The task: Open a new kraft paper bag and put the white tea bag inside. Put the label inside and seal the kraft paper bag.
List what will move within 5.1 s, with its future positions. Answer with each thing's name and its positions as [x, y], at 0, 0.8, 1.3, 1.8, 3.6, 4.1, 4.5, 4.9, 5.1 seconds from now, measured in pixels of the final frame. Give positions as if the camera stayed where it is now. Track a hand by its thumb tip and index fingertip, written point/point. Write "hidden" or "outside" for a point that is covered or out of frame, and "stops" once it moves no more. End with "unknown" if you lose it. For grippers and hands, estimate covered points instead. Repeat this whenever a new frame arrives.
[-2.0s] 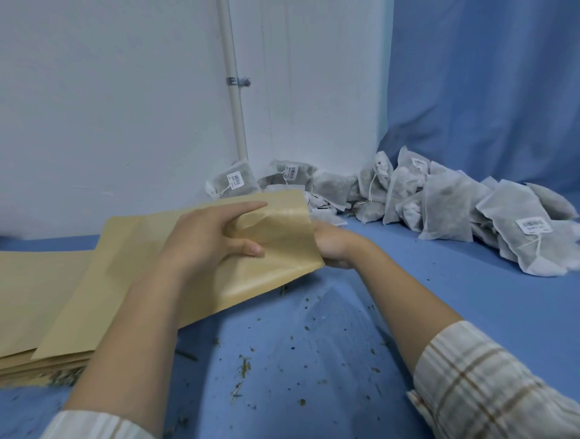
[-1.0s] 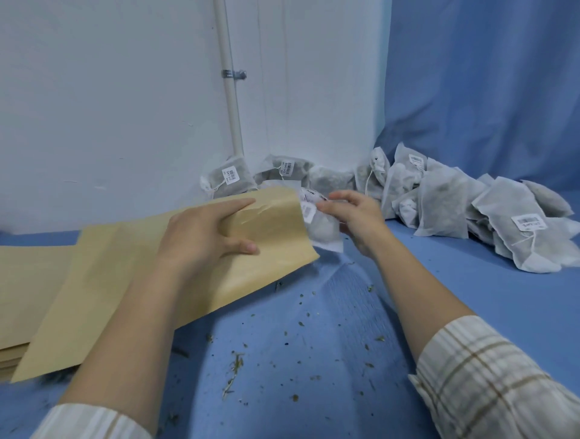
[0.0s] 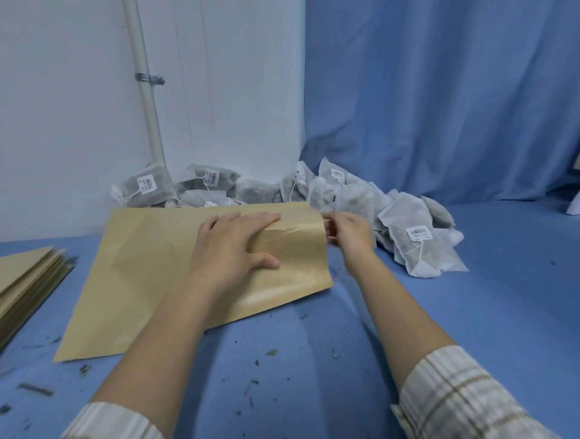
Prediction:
kraft paper bag with window: [199, 272] [210, 259] [59, 232] hidden hidden hidden hidden hidden hidden
white tea bag: [355, 203] [338, 206] [404, 130] hidden hidden hidden hidden hidden hidden
left hand: [283, 260]/[281, 208] [267, 247]/[274, 193] [211, 206]/[236, 48] unknown
right hand: [328, 219]/[319, 225] [352, 199]/[352, 186] [451, 82]/[462, 40] unknown

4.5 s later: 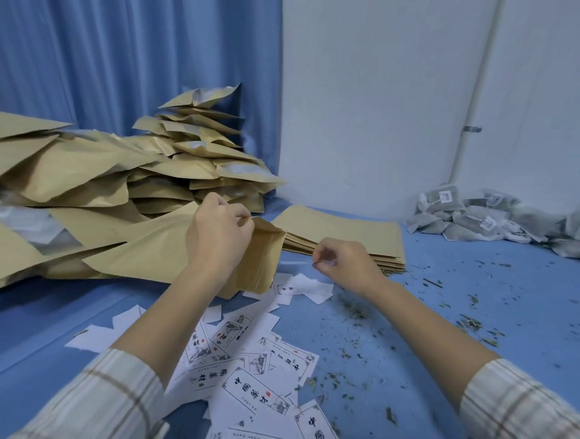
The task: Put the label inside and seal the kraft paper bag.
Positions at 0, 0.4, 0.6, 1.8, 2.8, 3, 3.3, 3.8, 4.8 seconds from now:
kraft paper bag with window: [186, 249] [214, 232] [236, 212] [323, 219] [337, 226] [338, 232] [338, 230] [353, 230] [336, 223]
small white printed label: [322, 262] [263, 236] [261, 218] hidden hidden hidden hidden hidden hidden
left hand: [246, 212]/[246, 211] [261, 174]/[259, 174] [284, 145]/[280, 145] [263, 114]/[275, 104] [289, 125]/[288, 142] [291, 127]/[280, 141] [296, 128]/[292, 141] [296, 122]/[313, 135] [298, 132]/[291, 128]
right hand: [313, 266]/[313, 259] [279, 230]/[260, 235] [276, 208]/[283, 209] [386, 128]/[397, 135] [322, 140]/[343, 141] [313, 138]/[320, 139] [305, 133]/[319, 141] [299, 140]/[305, 137] [358, 143]/[399, 142]

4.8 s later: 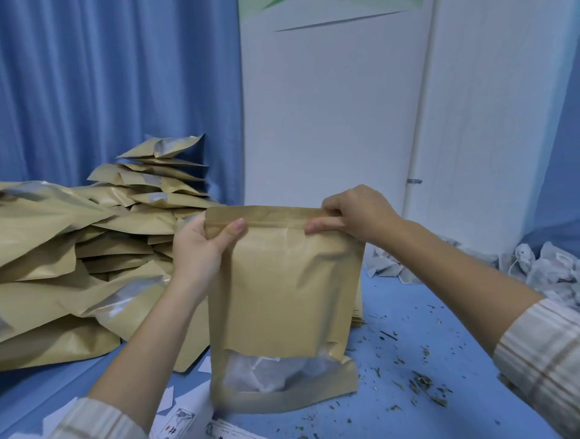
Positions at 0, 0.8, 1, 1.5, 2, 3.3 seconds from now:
kraft paper bag with window: [283, 306] [311, 323] [314, 319] [299, 321] [280, 298] [62, 160]
left hand: [244, 219]/[238, 215] [223, 196]/[262, 224] [270, 205]/[266, 227] [234, 216]/[240, 235] [262, 270]/[249, 252] [19, 200]/[69, 207]
right hand: [301, 228]/[338, 223] [232, 217]/[268, 226] [247, 216]/[275, 224] [302, 193]/[333, 221] [331, 188]/[353, 221] [95, 158]/[81, 175]

